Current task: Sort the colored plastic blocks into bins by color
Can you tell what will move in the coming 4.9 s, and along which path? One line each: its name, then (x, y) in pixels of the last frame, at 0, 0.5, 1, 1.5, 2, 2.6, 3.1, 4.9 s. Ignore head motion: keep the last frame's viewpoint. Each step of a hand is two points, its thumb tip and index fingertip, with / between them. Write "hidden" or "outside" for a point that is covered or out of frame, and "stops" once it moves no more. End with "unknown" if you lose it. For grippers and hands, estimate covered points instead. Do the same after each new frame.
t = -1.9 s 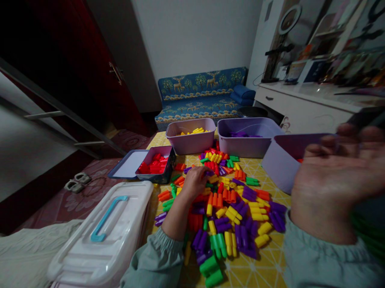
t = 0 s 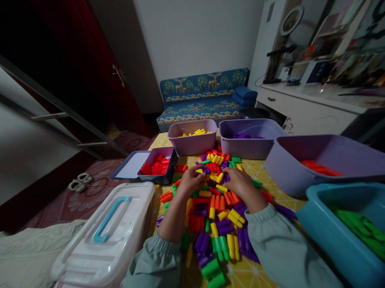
purple plastic block: (209, 170) (212, 170) (220, 165) (236, 134) (237, 133) (238, 134) (237, 136) hidden
left hand: (209, 174)/(206, 167) (214, 170)/(212, 161) (211, 167)/(211, 162) (213, 170)/(212, 163) (214, 172)/(213, 164) (214, 172)/(213, 165) (214, 172)/(212, 165) (195, 121)/(196, 119)
right hand: (226, 183)/(223, 173) (214, 169)/(214, 163) (221, 165)/(220, 160) (238, 138)/(243, 132) (238, 135)/(246, 133) (237, 135)/(245, 135) (235, 138)/(239, 134) unknown

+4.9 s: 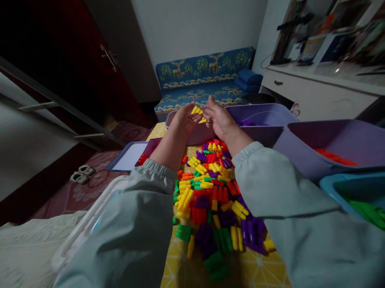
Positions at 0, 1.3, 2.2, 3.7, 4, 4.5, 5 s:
yellow plastic block: hidden (201, 162) (199, 166) (206, 165) (206, 164) (202, 160) (198, 155)
left hand: (195, 106)/(196, 104) (200, 160)/(204, 159) (197, 155)/(202, 154) (205, 170)/(210, 162) (206, 169)/(210, 162) (201, 162)/(201, 156) (197, 156)/(195, 151)

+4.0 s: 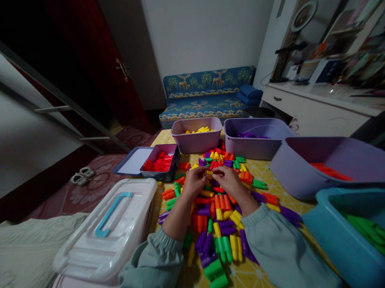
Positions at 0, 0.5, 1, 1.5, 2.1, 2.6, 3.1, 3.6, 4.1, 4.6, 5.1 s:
yellow plastic block: (208, 172) (204, 168) (201, 162) hidden hidden hidden hidden hidden hidden hidden hidden
left hand: (208, 176)/(211, 170) (204, 170)/(204, 164) (200, 164)/(198, 159) (196, 127)/(191, 121) (206, 175)/(211, 167) (204, 176)/(210, 171) (208, 166)/(209, 161) (207, 167)/(208, 167) (210, 172)/(210, 169) (208, 174)/(209, 171) (207, 175)/(209, 172)
right hand: (213, 175)/(211, 172) (213, 175)/(211, 173) (214, 175)/(213, 166) (215, 175)/(214, 168) (217, 172)/(213, 168) (216, 181)/(213, 174) (215, 167)/(214, 163) (224, 161)/(223, 159) (217, 169)/(213, 166) (212, 167)/(212, 162) (204, 129)/(205, 120)

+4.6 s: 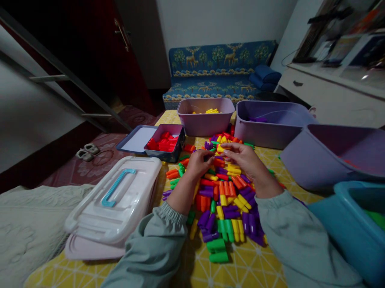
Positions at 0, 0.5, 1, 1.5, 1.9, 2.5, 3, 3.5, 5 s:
pile of mixed colored blocks: (224, 193) (224, 193) (225, 191) (227, 192) (227, 186) (230, 176) (224, 174) (217, 176) (221, 175)
left hand: (214, 157)/(215, 154) (213, 158)/(215, 155) (213, 158)/(215, 155) (213, 155)/(215, 153) (212, 154)/(214, 153) (212, 154)/(214, 154) (212, 154)/(214, 154) (211, 155)/(214, 153) (202, 154)/(204, 148)
right hand: (221, 149)/(220, 145) (216, 106)/(218, 97) (226, 205)/(222, 178) (220, 173)/(225, 156) (214, 251)/(204, 227) (261, 195)/(270, 177) (246, 173)/(252, 162) (217, 161)/(220, 148) (218, 162)/(221, 149)

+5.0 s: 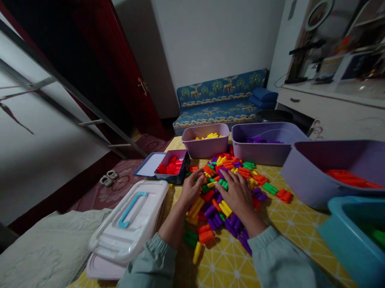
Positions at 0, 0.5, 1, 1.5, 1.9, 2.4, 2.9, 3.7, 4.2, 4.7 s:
orange plastic block: hidden hidden hidden (199, 173) (201, 176) (204, 181) (200, 177) hidden hidden hidden
orange plastic block: hidden hidden hidden hidden (210, 172) (216, 175) (235, 172) hidden hidden hidden
red plastic block: hidden hidden hidden hidden hidden hidden hidden hidden (215, 173) (175, 160)
left hand: (203, 176)/(205, 170) (196, 173)/(200, 170) (198, 173)/(202, 169) (207, 175)/(205, 165) (212, 176)/(210, 168) (218, 180)/(217, 171) (208, 174)/(205, 167) (207, 171)/(210, 166) (217, 178)/(215, 169) (178, 163)/(175, 161)
right hand: (218, 183)/(221, 170) (218, 183)/(221, 170) (218, 183)/(221, 170) (218, 183)/(222, 170) (219, 180)/(218, 172) (218, 178)/(219, 176) (235, 173)/(237, 167) (217, 195)/(209, 196) (217, 177)/(218, 172) (223, 176)/(224, 171)

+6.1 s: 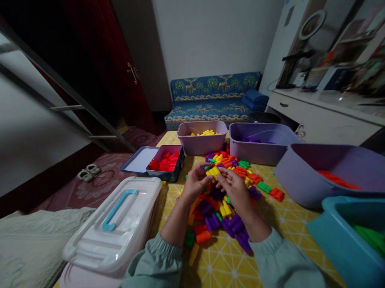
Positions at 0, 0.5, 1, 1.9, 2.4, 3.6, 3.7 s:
yellow plastic block: (213, 172) (220, 150) hidden hidden hidden hidden hidden
green plastic block: (208, 168) (208, 165) (209, 164) (267, 151) hidden hidden hidden
left hand: (216, 176)/(211, 166) (203, 168)/(202, 166) (204, 170)/(204, 167) (208, 174)/(208, 170) (208, 174)/(208, 170) (213, 176)/(212, 169) (212, 175)/(212, 169)
right hand: (218, 174)/(217, 170) (224, 149)/(226, 144) (218, 161)/(215, 158) (260, 157)/(262, 153) (346, 155)/(335, 148) (215, 176)/(215, 172) (215, 177)/(216, 169)

